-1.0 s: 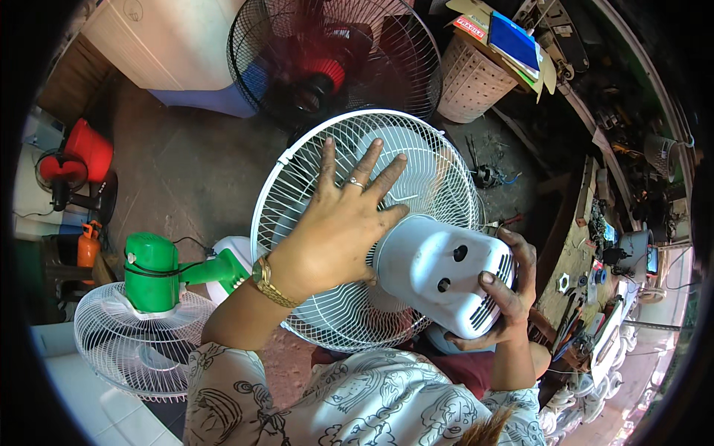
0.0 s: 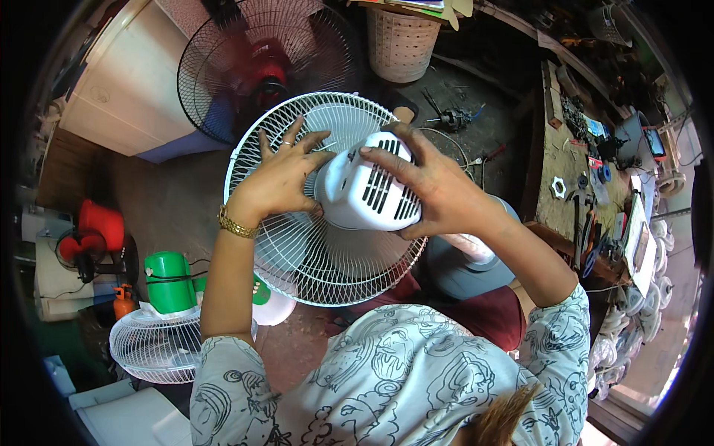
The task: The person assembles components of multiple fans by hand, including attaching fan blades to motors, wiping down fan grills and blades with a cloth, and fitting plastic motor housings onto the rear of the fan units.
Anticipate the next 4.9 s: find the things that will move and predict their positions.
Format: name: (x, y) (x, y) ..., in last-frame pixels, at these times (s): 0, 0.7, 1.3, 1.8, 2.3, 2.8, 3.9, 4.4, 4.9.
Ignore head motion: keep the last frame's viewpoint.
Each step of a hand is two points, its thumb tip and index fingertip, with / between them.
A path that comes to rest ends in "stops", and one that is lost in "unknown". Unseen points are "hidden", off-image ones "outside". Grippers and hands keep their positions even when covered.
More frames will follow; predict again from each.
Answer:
white desk fan with wire grill and grey base: (329, 206) (380, 159) (363, 157) (365, 153) (364, 152) (366, 150) (341, 148) (338, 149) (344, 140)
white vented plastic motor housing: (370, 184) (365, 207) (360, 221) (365, 222) (365, 223) (367, 222) (371, 214) (371, 216) (372, 200)
left hand: (312, 215)/(332, 155) (319, 274)/(333, 164) (337, 245)/(341, 171) (338, 246)/(346, 171) (334, 253)/(341, 177) (328, 241)/(332, 163) (320, 250)/(324, 172) (322, 247)/(326, 174) (352, 257)/(329, 155)
right hand: (406, 225)/(365, 151) (414, 192)/(411, 184) (403, 205)/(390, 193) (407, 203)/(396, 190) (406, 203)/(391, 186) (408, 199)/(404, 192) (401, 233)/(375, 217) (393, 245)/(373, 222) (402, 231)/(374, 177)

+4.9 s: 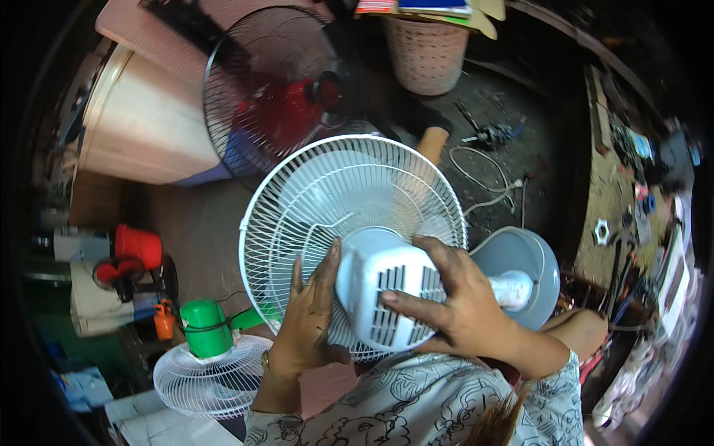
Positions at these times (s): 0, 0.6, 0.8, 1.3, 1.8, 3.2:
white desk fan with wire grill and grey base: (355, 229) (396, 227) (390, 225) (381, 227) (361, 254) (375, 293)
white vented plastic motor housing: (388, 292) (374, 296) (370, 296) (364, 302) (385, 279) (405, 289)
left hand: (368, 342)/(339, 248) (341, 339)/(316, 269) (341, 324)/(318, 256) (330, 306)/(315, 250) (358, 304)/(335, 225) (349, 321)/(327, 252)
right hand: (414, 334)/(382, 297) (433, 259)/(422, 245) (424, 279)/(412, 253) (423, 278)/(412, 260) (444, 328)/(430, 239) (464, 326)/(484, 261)

